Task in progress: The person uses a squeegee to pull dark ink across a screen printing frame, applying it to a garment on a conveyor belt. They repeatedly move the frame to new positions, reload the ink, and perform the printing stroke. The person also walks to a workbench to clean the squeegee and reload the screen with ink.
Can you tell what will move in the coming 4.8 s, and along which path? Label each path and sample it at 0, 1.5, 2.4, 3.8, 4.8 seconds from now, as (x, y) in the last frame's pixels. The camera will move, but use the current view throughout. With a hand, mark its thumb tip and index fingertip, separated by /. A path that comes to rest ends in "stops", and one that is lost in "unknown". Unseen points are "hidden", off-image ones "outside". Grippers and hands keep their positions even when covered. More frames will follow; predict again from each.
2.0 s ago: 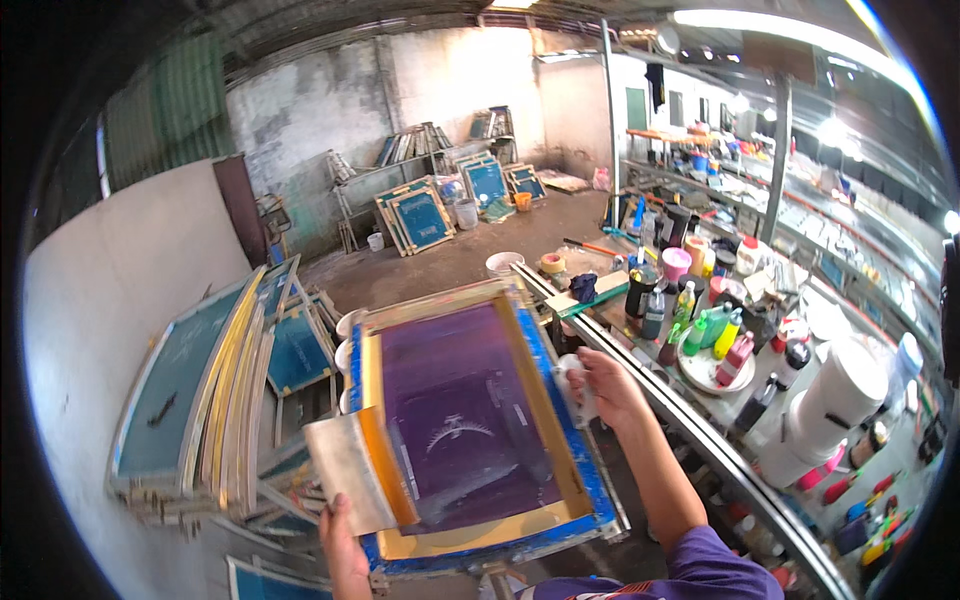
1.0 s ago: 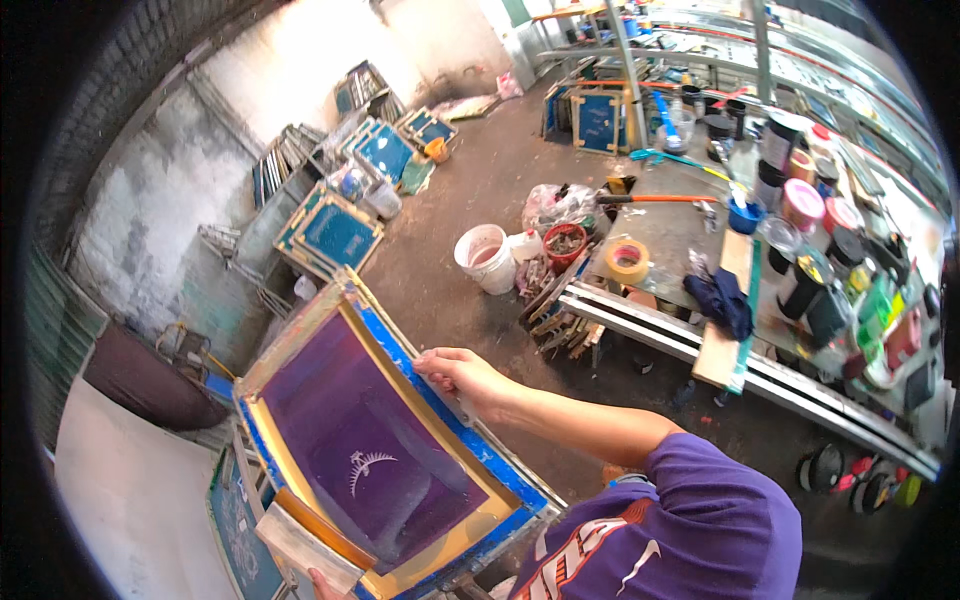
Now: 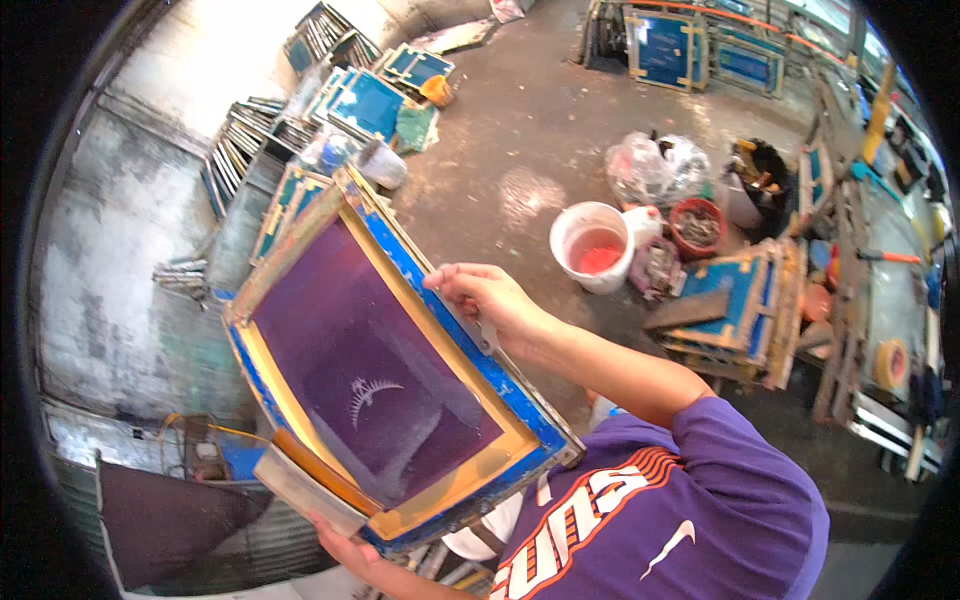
purple printing screen with blue-taped frame: (375, 367) (540, 8) outside (760, 144) (759, 131)
wooden squeegee with orange blade: (315, 483) (480, 15) outside (770, 103) (767, 113)
left hand: (310, 519)/(306, 497) (462, 13)/(474, 19) outside (774, 94)/(767, 102) (767, 102)/(764, 112)
right hand: (440, 286)/(424, 290) (602, 7)/(605, 7) (676, 14)/(682, 13) (720, 152)/(722, 153) (837, 84)/(844, 99)

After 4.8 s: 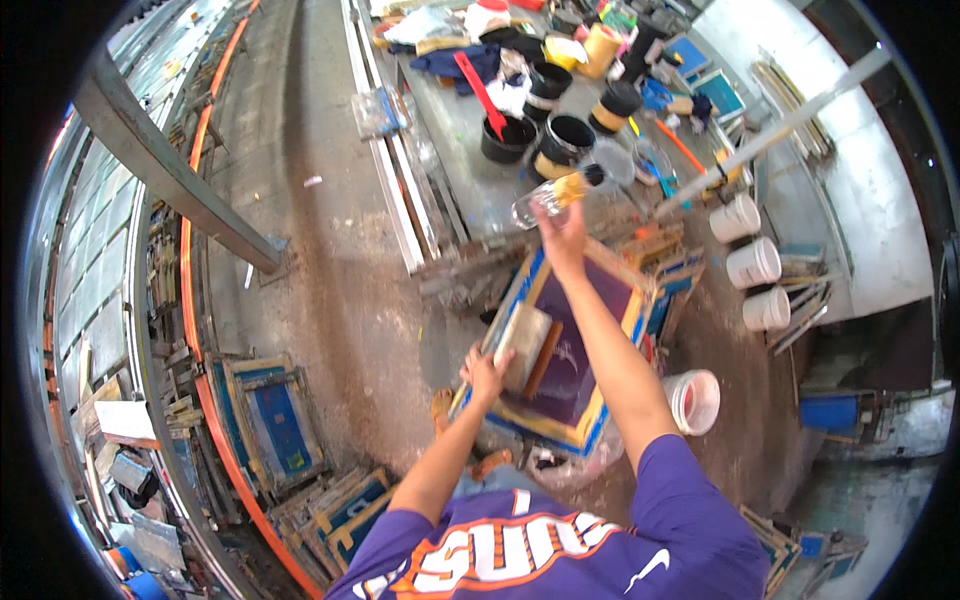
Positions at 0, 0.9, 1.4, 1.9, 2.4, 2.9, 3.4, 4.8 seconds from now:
wooden squeegee with orange blade: (528, 348) (570, 319) (535, 288) (510, 362) (560, 379) (534, 397) (514, 419) (506, 362)
clear plastic bottle with yellow label and black cap: (555, 196) (641, 518) (636, 519) (638, 510) (646, 516) (636, 522) (650, 499) (570, 425)
left hand: (510, 354)/(496, 357) (544, 320)/(559, 307) (523, 309)/(516, 300) (492, 383)/(493, 369) (537, 387)/(549, 376) (500, 388)/(517, 383) (485, 430)/(507, 416) (504, 382)/(501, 374)
right hand: (534, 209)/(552, 200) (606, 519)/(621, 510) (608, 519)/(621, 513) (609, 509)/(619, 504) (614, 514)/(625, 507) (607, 519)/(619, 512) (618, 500)/(639, 488) (571, 431)/(578, 410)

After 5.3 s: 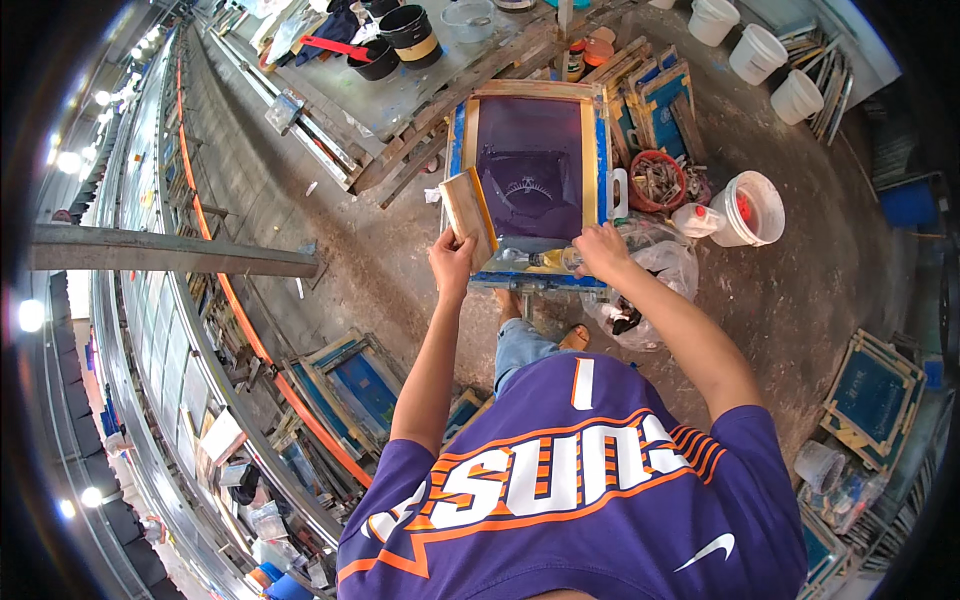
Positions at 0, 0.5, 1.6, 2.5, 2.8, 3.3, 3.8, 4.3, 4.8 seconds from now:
purple printing screen with blue-taped frame: (528, 175) (528, 175) (528, 175) (528, 175) (528, 175) (528, 175) (529, 181) (536, 169) (547, 187)
wooden squeegee with orange blade: (468, 214) (541, 203) (558, 218) (463, 208) (541, 199) (483, 214) (508, 215) (479, 221) (489, 233)
clear plastic bottle with yellow label and black cap: (564, 259) (641, 267) (651, 286) (599, 264) (655, 277) (668, 271) (478, 33) (389, 62) (388, 68)
left hand: (472, 236)/(468, 228) (540, 219)/(534, 213) (552, 235)/(545, 227) (469, 232)/(461, 230) (542, 215)/(534, 211) (490, 228)/(482, 229) (504, 235)/(497, 234) (464, 231)/(458, 237) (477, 232)/(479, 239)
right hand: (581, 277)/(586, 255) (638, 291)/(656, 260) (646, 308)/(663, 273) (609, 285)/(615, 252) (649, 302)/(669, 270) (653, 290)/(674, 261) (475, 64)/(493, 40) (402, 97)/(414, 65) (565, 120)/(577, 102)

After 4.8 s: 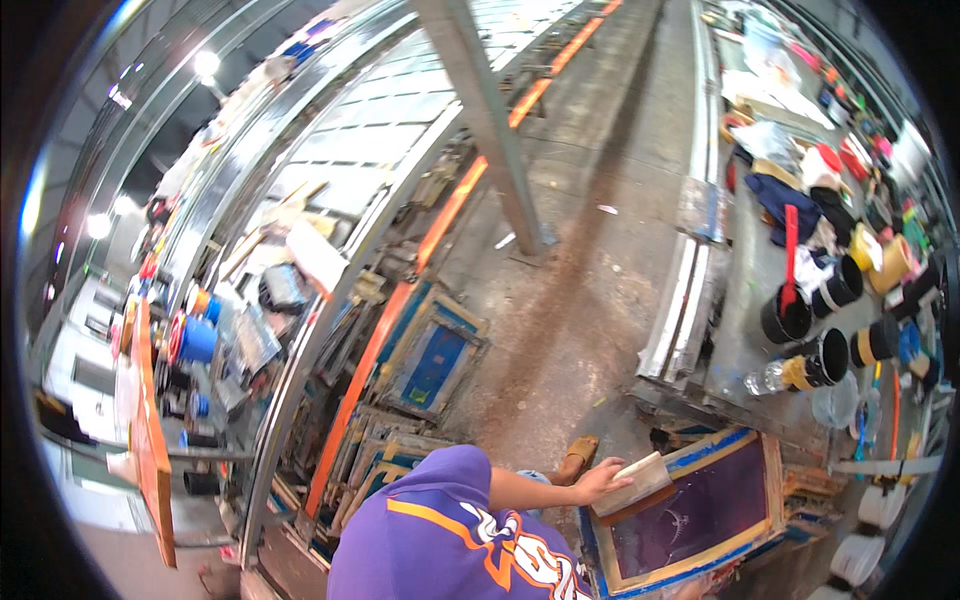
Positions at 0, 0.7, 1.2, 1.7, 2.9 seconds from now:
purple printing screen with blue-taped frame: (687, 513) outside (708, 565) (633, 219) (624, 31)
wooden squeegee with orange blade: (633, 486) outside (573, 508) (462, 183) (568, 26)
left hand: (631, 481)/(624, 472) (647, 597)/(648, 579) (540, 454)/(569, 474) (419, 177)/(463, 192) (548, 23)/(563, 35)
right hand: (749, 516)/(768, 515) outside unknown

